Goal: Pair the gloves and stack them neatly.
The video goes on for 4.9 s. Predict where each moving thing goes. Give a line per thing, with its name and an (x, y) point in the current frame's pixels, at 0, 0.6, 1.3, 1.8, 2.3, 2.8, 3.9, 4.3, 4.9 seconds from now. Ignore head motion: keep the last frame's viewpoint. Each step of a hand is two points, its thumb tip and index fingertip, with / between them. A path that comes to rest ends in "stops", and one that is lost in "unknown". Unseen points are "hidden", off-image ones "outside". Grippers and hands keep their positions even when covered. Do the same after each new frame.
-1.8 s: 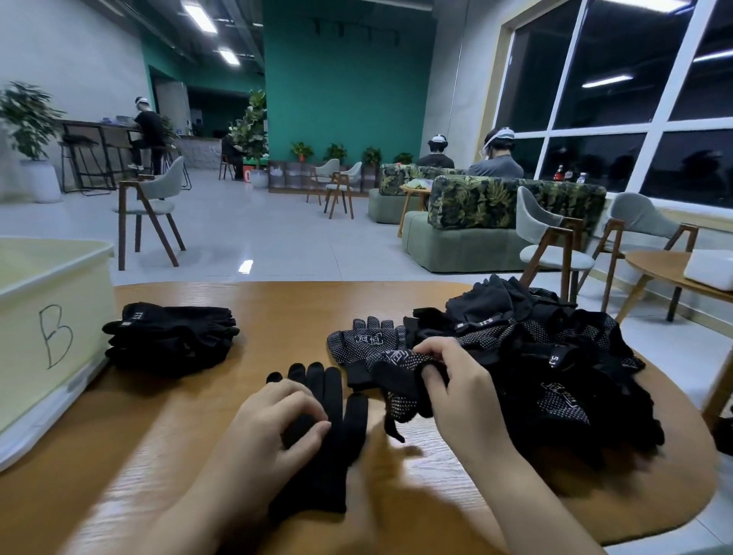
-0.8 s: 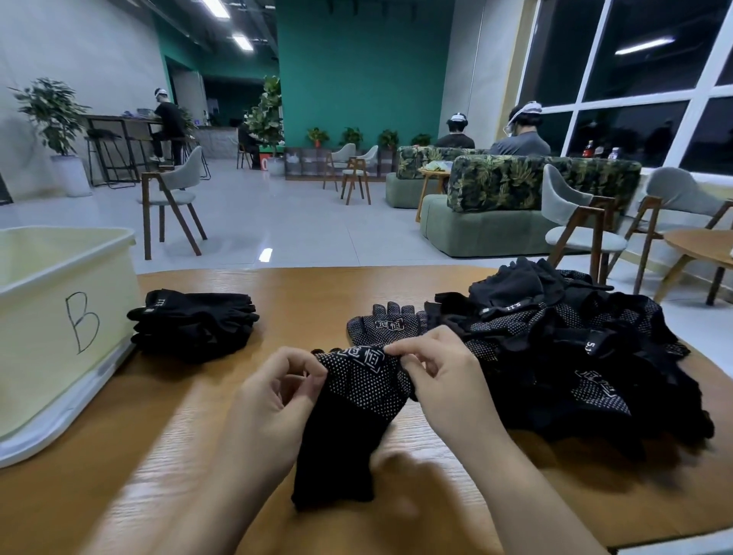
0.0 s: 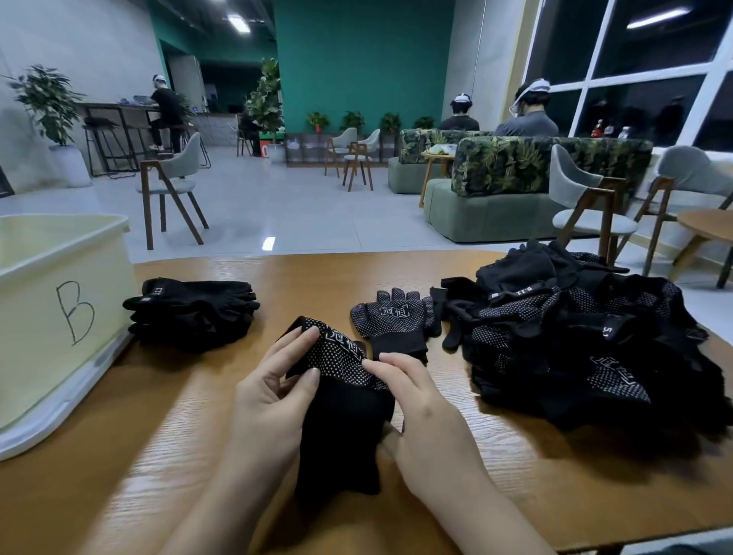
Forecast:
black dotted-grip glove: (341, 375) (335, 377) (339, 400) (337, 408) (339, 409) (334, 409) (330, 413) (337, 411) (331, 409)
left hand: (317, 368)/(322, 330) (304, 378)/(316, 333) (317, 477)/(334, 442) (319, 477)/(328, 461) (339, 457)/(338, 448) (306, 371)/(317, 348) (297, 370)/(312, 362) (311, 363)/(313, 356) (331, 494)/(350, 446)
right hand: (373, 416)/(354, 359) (371, 386)/(348, 373) (376, 403)/(349, 379) (374, 435)/(346, 440) (371, 394)/(351, 388) (346, 360)/(348, 348) (322, 365)/(335, 346) (355, 355)/(349, 356) (348, 363)/(347, 333)

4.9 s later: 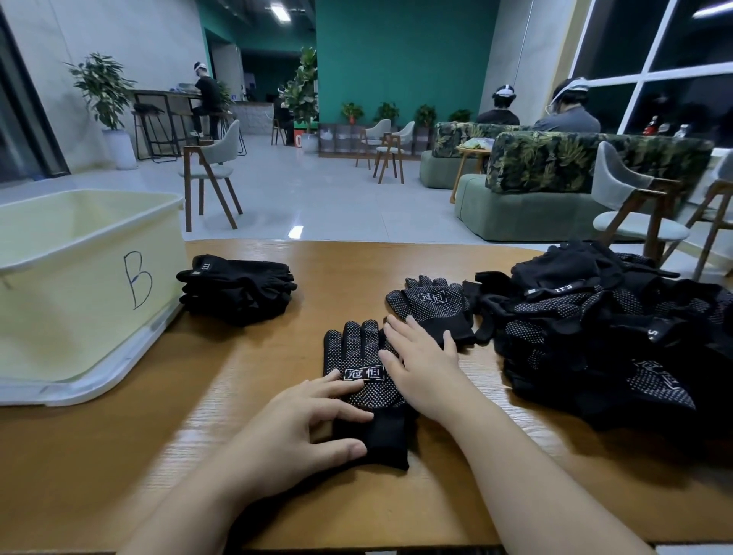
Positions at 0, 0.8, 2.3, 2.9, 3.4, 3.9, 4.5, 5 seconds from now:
black knit glove: hidden (371, 437) (374, 341) (258, 372) (193, 371) (215, 353) (174, 364) (174, 364)
black dotted-grip glove: (364, 387) (368, 382) (368, 367) (259, 383) (198, 382) (217, 353) (179, 378) (179, 378)
pale yellow storage box marked B: (89, 280) (89, 280) (89, 280) (89, 280) (89, 280) (89, 280) (89, 280) (4, 274)
left hand: (367, 461)/(384, 421) (360, 425)/(354, 418) (350, 355)/(331, 365) (220, 351)/(239, 323) (172, 341)/(171, 324) (224, 350)/(220, 315) (158, 337)/(171, 321) (152, 334)/(156, 347)
right hand: (381, 345)/(381, 318) (394, 438)/(366, 403) (376, 374)/(376, 355) (363, 369)/(356, 371) (360, 367)/(353, 373) stops

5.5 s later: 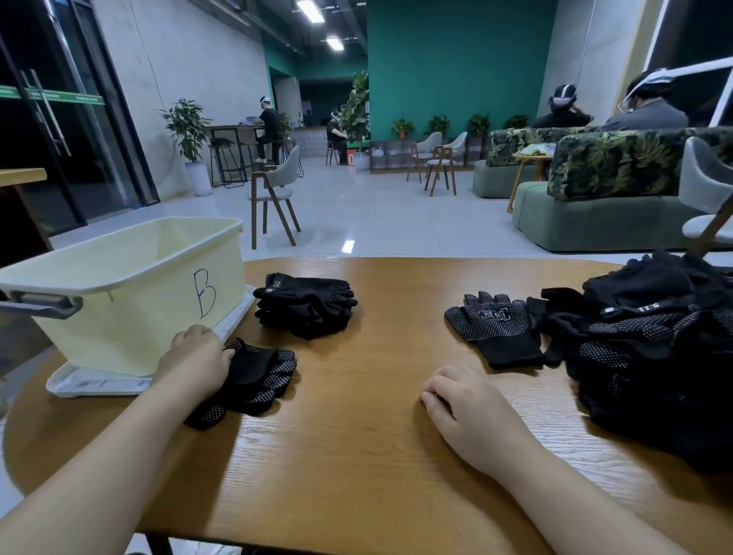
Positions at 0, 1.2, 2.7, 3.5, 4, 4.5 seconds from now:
black knit glove: hidden hidden (570, 374) (486, 371) (448, 371) (399, 363)
black and grey fabric glove: hidden (628, 327) (530, 304) stops
pale yellow storage box marked B: (135, 294) (277, 277) stops
left hand: (229, 343)/(216, 356) (451, 370)/(453, 355) (490, 394)/(497, 347) (476, 373)/(459, 309) (434, 347)/(426, 343) (377, 388)/(365, 329)
right hand: (420, 388)/(416, 392) (641, 362)/(634, 337) (610, 315)/(626, 294) (509, 381)/(507, 373) (490, 389)/(483, 358) (501, 400)/(497, 374)

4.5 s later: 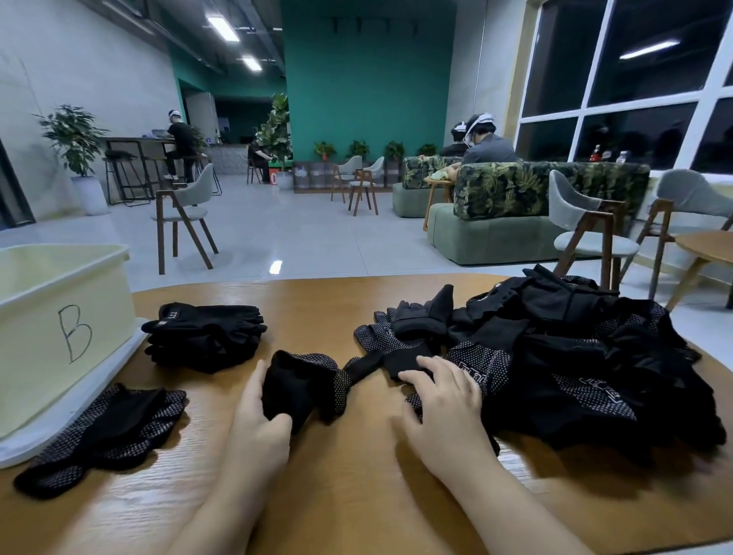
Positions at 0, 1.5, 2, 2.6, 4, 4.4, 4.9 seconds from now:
black knit glove: (307, 387) (334, 462) (338, 460) (328, 450) (332, 444) stops
black dotted-grip glove: (483, 364) (483, 364) (483, 364) (483, 364) (483, 364) (483, 364) (454, 384)
left hand: (281, 417)/(268, 355) (326, 408)/(340, 421) (317, 424)/(309, 371) (310, 380)/(308, 372) (293, 392)/(303, 382) (364, 448)/(373, 392) (361, 451)/(381, 397)
right hand: (402, 410)/(398, 386) (353, 418)/(334, 394) (361, 413)/(342, 400) (333, 390)/(346, 373) (524, 349)/(490, 318) (484, 323)/(486, 326) (470, 332)/(472, 317)

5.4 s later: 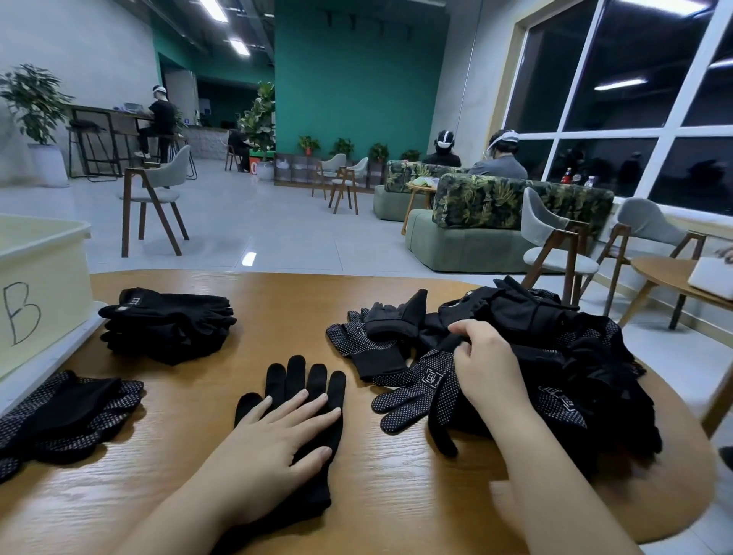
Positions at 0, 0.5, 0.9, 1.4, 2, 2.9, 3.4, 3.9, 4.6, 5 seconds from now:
black dotted-grip glove: (433, 387) (416, 392) (377, 409) (339, 382) (308, 335) (289, 433) (289, 436) (288, 441) (292, 438) (294, 438)
left hand: (327, 449)/(352, 399) (334, 437)/(352, 411) (366, 381)/(379, 344) (306, 361)/(329, 348) (296, 349)/(296, 342) (255, 516)/(252, 498) (246, 516)/(265, 501) (229, 469)/(267, 458) (257, 397)/(272, 387) (279, 392)/(291, 379)
right hand: (466, 343)/(449, 325) (427, 353)/(420, 341) (369, 359)/(366, 354) (354, 361)/(355, 351) (320, 345)/(328, 340) (332, 451)/(322, 471) (323, 461)/(309, 484) (340, 430)/(305, 441) (334, 386)/(313, 379) (317, 370)/(314, 367)

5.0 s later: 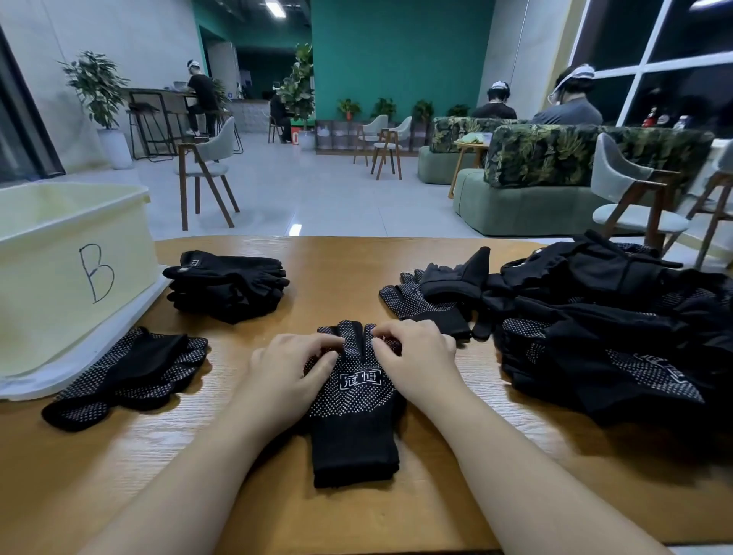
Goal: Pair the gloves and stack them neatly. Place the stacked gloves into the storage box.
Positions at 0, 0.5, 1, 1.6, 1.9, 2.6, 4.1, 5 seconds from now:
black knit glove: hidden hidden hidden hidden hidden (352, 348) (351, 345) (264, 410)
black dotted-grip glove: (354, 398) (347, 400) (349, 402) (354, 400) (353, 400) (352, 377) (345, 371) (278, 349)
left hand: (337, 352)/(348, 340) (323, 338)/(315, 322) (339, 348)/(344, 328) (318, 460)/(354, 403) (308, 466)/(356, 408) (333, 358)/(325, 332) (322, 349)/(321, 347) (264, 351)/(277, 307)
right hand: (375, 332)/(370, 328) (344, 353)/(338, 336) (346, 353)/(347, 325) (410, 471)/(352, 405) (387, 448)/(359, 430) (381, 337)/(387, 331) (354, 369)/(351, 360) (262, 380)/(269, 302)

